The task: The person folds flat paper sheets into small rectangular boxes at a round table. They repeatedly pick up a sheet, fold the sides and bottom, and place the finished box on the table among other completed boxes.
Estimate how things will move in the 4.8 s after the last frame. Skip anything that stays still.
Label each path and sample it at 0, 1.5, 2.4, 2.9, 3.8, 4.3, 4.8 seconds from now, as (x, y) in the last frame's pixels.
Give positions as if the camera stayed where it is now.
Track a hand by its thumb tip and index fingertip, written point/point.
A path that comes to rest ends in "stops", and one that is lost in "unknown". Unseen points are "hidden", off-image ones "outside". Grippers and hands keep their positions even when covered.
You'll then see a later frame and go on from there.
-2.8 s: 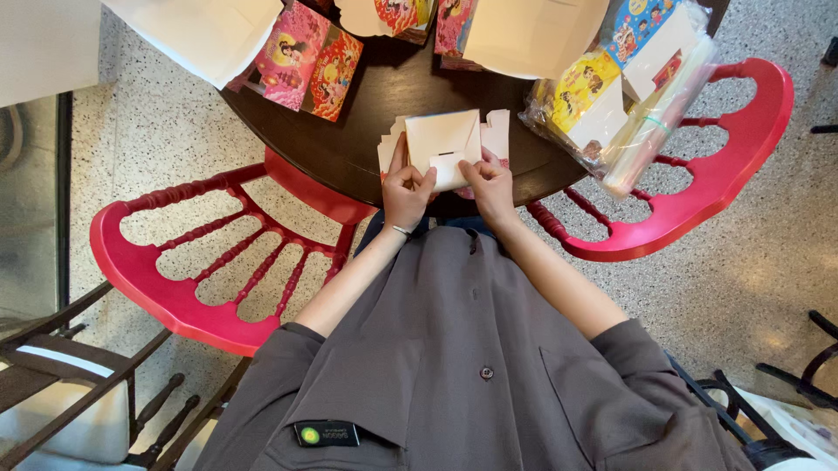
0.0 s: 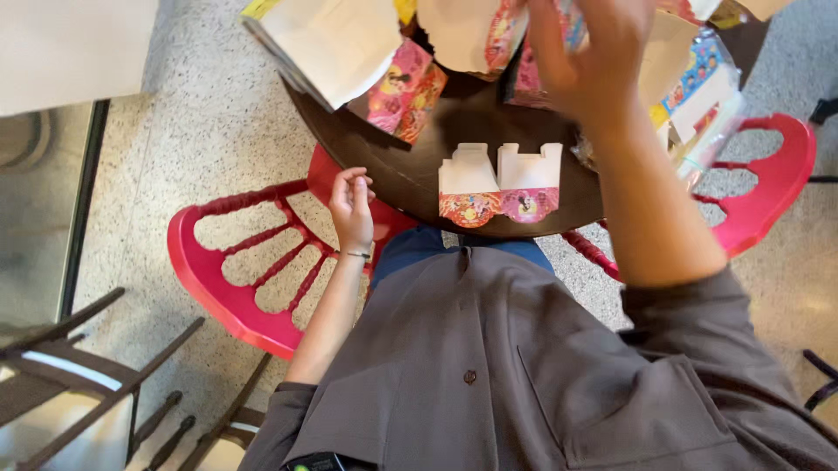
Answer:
pink cartoon-printed paper box: (499, 187) (501, 165) (459, 201) (450, 205) (470, 186) (459, 210) (459, 218)
left hand: (366, 181)/(370, 173) (481, 198)/(486, 188) (449, 232)/(423, 181) (427, 230)/(425, 224) (433, 173)/(423, 148) (449, 217)/(440, 190) (435, 207)/(450, 183)
right hand: (552, 13)/(544, 16) (565, 193)/(594, 155) (525, 221)/(506, 206) (488, 234)/(474, 214) (536, 192)/(541, 189) (512, 200)/(514, 194) (519, 198)/(506, 187)

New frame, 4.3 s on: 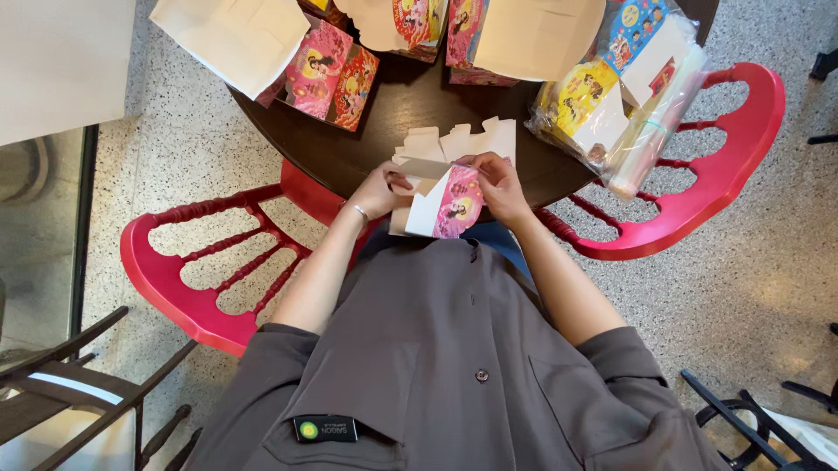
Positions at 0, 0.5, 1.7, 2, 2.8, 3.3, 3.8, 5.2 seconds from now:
pink cartoon-printed paper box: (437, 199) (437, 206) (447, 184) (450, 187) (449, 186) (451, 185) (454, 178) (437, 175)
left hand: (416, 202)/(406, 178) (398, 193)/(412, 168) (407, 179)/(409, 170) (433, 191)/(419, 172) (435, 180)/(435, 157) (442, 177)/(442, 150) (437, 151)/(434, 129) (421, 182)/(388, 155)
right hand: (470, 176)/(471, 170) (479, 174)/(465, 165) (476, 158)/(464, 155) (475, 165)/(461, 164) (487, 171)/(453, 165) (471, 173)/(468, 156) (484, 155)/(483, 139) (458, 181)/(474, 140)

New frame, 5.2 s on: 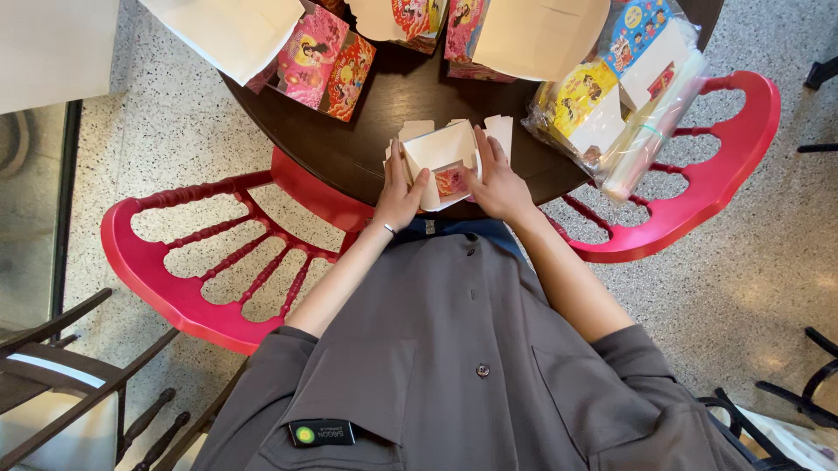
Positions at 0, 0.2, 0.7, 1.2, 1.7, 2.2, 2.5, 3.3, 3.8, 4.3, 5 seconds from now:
left hand: (425, 172)/(390, 141) (426, 167)/(389, 140) (458, 193)/(398, 143) (426, 168)/(403, 135) (430, 162)/(399, 123) (431, 166)/(403, 128) (433, 156)/(396, 129) (434, 162)/(407, 109) (449, 160)/(455, 106) (424, 172)/(392, 128) (432, 177)/(423, 192)
right hand: (464, 172)/(482, 130) (457, 158)/(472, 127) (472, 172)/(478, 161) (474, 160)/(483, 175) (463, 161)/(480, 147) (465, 162)/(479, 147) (469, 152)/(483, 146) (478, 154)/(489, 158) (468, 157)/(487, 165) (485, 157)/(488, 133) (463, 178)/(467, 195)

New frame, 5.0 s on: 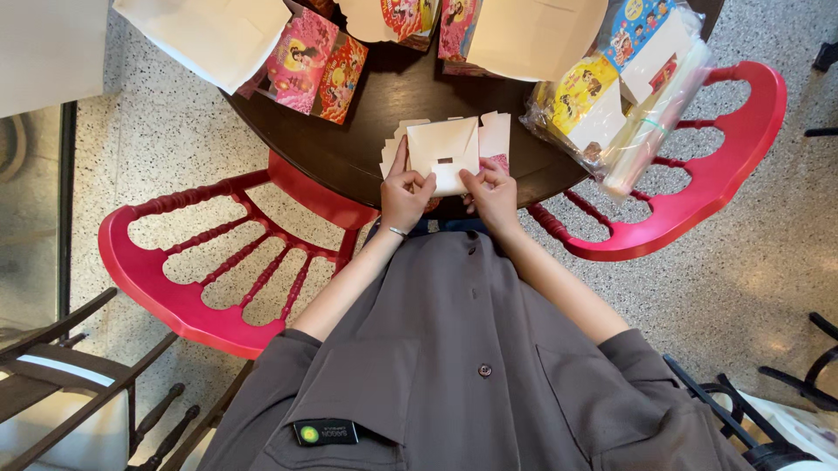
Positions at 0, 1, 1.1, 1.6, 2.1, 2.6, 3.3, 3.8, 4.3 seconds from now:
pink cartoon-printed paper box: (443, 156) (442, 157) (441, 158) (441, 155) (447, 159) (449, 156) (454, 156) (459, 178) (464, 180)
left hand: (432, 176)/(424, 191) (436, 178)/(398, 139) (437, 178)/(400, 138) (438, 175)/(402, 140) (449, 172)/(409, 135) (450, 173)/(407, 138) (451, 176)/(413, 140) (446, 153)/(431, 120) (450, 163)/(451, 137)
right hand: (464, 175)/(468, 192) (462, 158)/(470, 164) (462, 161)/(466, 169) (466, 166)/(464, 164) (465, 171)/(473, 170) (466, 161)/(491, 138) (474, 163)/(491, 138) (478, 159)/(499, 131) (479, 172)/(508, 145)

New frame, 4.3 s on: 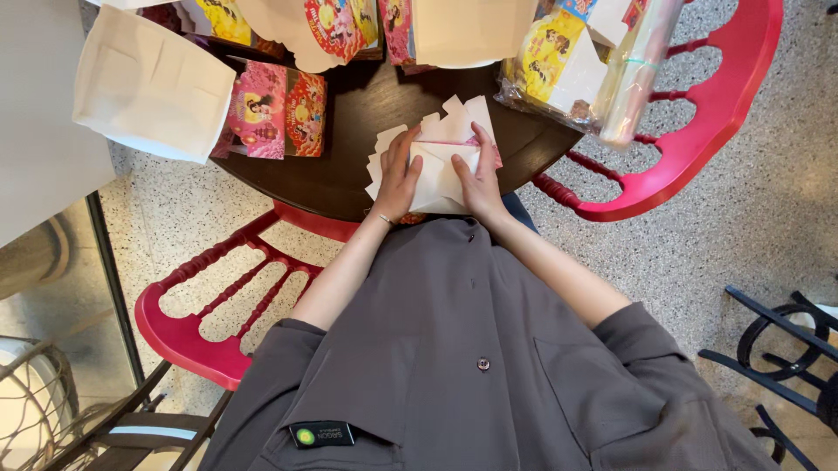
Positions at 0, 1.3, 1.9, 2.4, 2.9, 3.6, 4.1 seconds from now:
pink cartoon-printed paper box: (443, 173) (440, 178) (443, 176) (438, 175) (439, 171) (414, 192) outside
left hand: (423, 161)/(419, 134) (425, 158)/(417, 128) (428, 156)/(417, 127) (415, 161)/(401, 137) (415, 160)/(398, 136) (387, 186)/(361, 161) (138, 213)/(110, 181)
right hand: (456, 161)/(478, 125) (445, 173)/(451, 130) (455, 169)/(452, 137) (451, 171)/(465, 129) (457, 154)/(463, 120) (451, 162)/(436, 138) (261, 38)/(232, 35)

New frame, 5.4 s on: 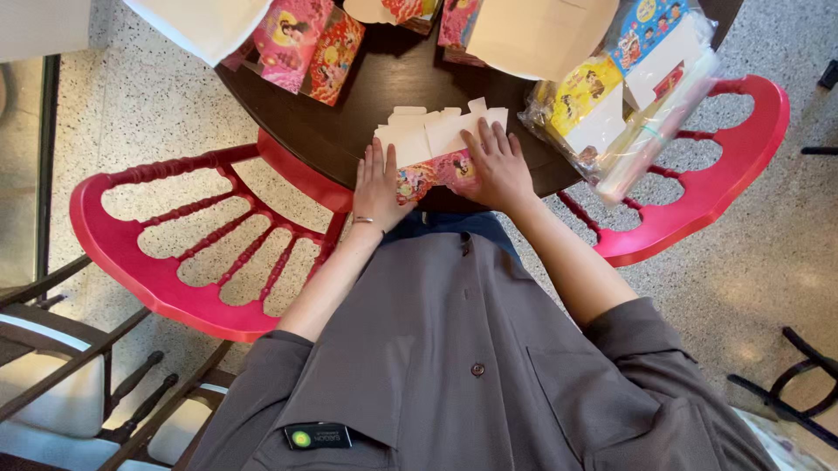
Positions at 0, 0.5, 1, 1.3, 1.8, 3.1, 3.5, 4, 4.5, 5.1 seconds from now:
multicolored cartoon-printed paper box sheet: (437, 154) (437, 156) (441, 173) (421, 156) (407, 155) (419, 132) (416, 149) (393, 178) (439, 156) (443, 152)
left hand: (416, 201)/(389, 139) (399, 186)/(381, 138) (368, 188)/(383, 140) (401, 179)/(413, 143) (395, 161)/(408, 138) (416, 123)/(418, 121) (388, 150)/(391, 96) (371, 179)/(344, 129) (403, 223)/(412, 170) (438, 175)/(438, 134)
right hand: (458, 185)/(467, 130) (475, 163)/(473, 154) (486, 150)/(476, 154) (456, 172)/(448, 162) (423, 181)/(428, 147) (430, 118)/(432, 93) (448, 128)/(443, 103) (440, 158)/(459, 120) (468, 122)/(462, 133) (445, 123)/(423, 126)

